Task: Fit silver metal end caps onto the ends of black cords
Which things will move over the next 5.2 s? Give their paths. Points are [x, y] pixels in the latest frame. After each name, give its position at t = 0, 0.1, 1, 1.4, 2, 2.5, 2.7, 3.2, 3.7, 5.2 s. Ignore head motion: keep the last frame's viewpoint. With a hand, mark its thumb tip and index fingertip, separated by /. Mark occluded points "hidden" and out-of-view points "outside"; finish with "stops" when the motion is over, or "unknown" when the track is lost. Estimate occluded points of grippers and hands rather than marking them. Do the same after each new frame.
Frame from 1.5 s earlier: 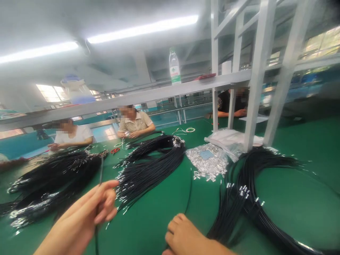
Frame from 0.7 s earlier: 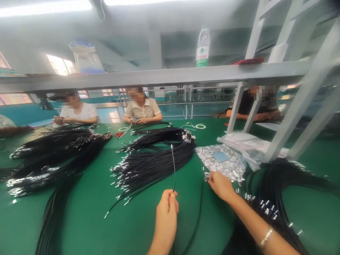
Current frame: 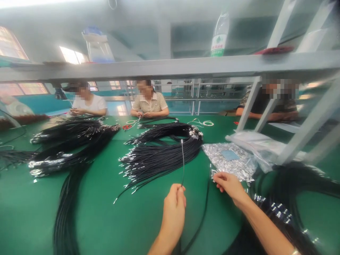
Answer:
black cord: [182, 184] [183, 185] [184, 185] [186, 185] [177, 199] [176, 203] [176, 205] [176, 208] [186, 217] [177, 217]
silver metal end cap: [214, 178] [211, 183] hidden hidden [235, 203] [229, 216] [227, 219] [227, 222] [227, 227] [225, 216]
left hand: [182, 187]/[185, 194] [182, 187]/[185, 194] [183, 188]/[187, 195] [186, 187]/[189, 195] [163, 199]/[163, 201] [165, 203]/[162, 204] [164, 204]/[163, 206] [164, 207]/[163, 209] [192, 222]/[196, 217] [207, 224]/[212, 236]
right hand: [213, 179]/[213, 181] [212, 180]/[212, 182] [217, 181]/[213, 182] [218, 183]/[217, 185] [239, 206]/[241, 210] [237, 220]/[238, 225] [236, 222]/[237, 227] [236, 225]/[236, 229] [235, 227]/[237, 234] [229, 216]/[222, 210]

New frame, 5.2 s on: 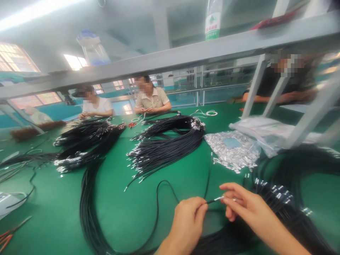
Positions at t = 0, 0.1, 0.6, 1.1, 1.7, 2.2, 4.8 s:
black cord: [178, 200] [177, 200] [177, 200] [177, 200] [176, 200] [179, 199] [194, 239]
silver metal end cap: [221, 198] [221, 197] [220, 197] [220, 196] [215, 198] [214, 196] hidden
left hand: [204, 205]/[210, 215] [204, 205]/[210, 213] [203, 204]/[209, 212] [204, 205]/[209, 215] [204, 205]/[210, 215] [205, 205]/[211, 219] [165, 250]/[172, 250]
right hand: [223, 197]/[219, 193] [227, 192]/[223, 193] [227, 184]/[224, 187] [224, 186]/[218, 189] [220, 191]/[213, 189] [216, 194]/[209, 195] unknown

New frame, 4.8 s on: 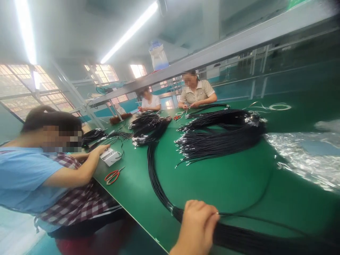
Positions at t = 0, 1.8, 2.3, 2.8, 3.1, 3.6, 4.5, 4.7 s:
black cord: [247, 218] [184, 175] [191, 163] stops
black cord: [252, 205] [252, 205] [252, 205] [247, 193] [254, 183] [263, 167] [259, 166] [264, 169]
left hand: [215, 215]/[221, 218] [180, 194]/[180, 198] [195, 193]/[195, 195] [224, 204]/[225, 208] [259, 172]/[258, 169] [250, 169]/[256, 175] [245, 167]/[247, 177] [248, 169]/[251, 179]

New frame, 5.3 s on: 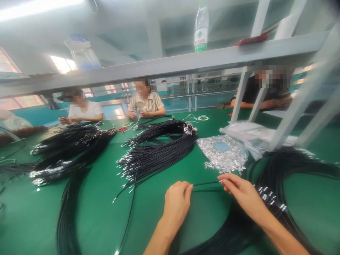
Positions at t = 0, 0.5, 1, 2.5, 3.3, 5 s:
black cord: [198, 185] [198, 188] [189, 180] [194, 183] [195, 185] [199, 237]
silver metal end cap: [222, 181] [216, 185] [206, 166] [213, 173] [207, 180] hidden
left hand: [189, 185]/[191, 193] [191, 189]/[193, 198] [181, 184]/[186, 190] [186, 186]/[190, 195] [187, 187]/[192, 195] outside
right hand: [222, 180]/[218, 180] [213, 183]/[214, 183] [212, 167]/[209, 169] [216, 171]/[215, 171] [210, 179]/[208, 180] unknown

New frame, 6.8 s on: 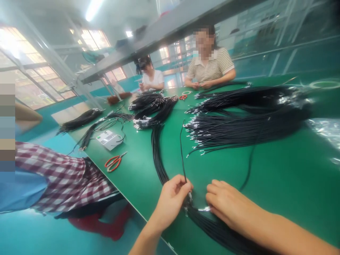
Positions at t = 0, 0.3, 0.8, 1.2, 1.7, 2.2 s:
black cord: [249, 174] [246, 172] [250, 176] [261, 177] [261, 179] [234, 158]
right hand: [211, 204]/[214, 211] [213, 202]/[211, 211] [209, 204]/[211, 213] [207, 209]/[210, 218] [205, 210]/[203, 217] [199, 192]/[198, 195]

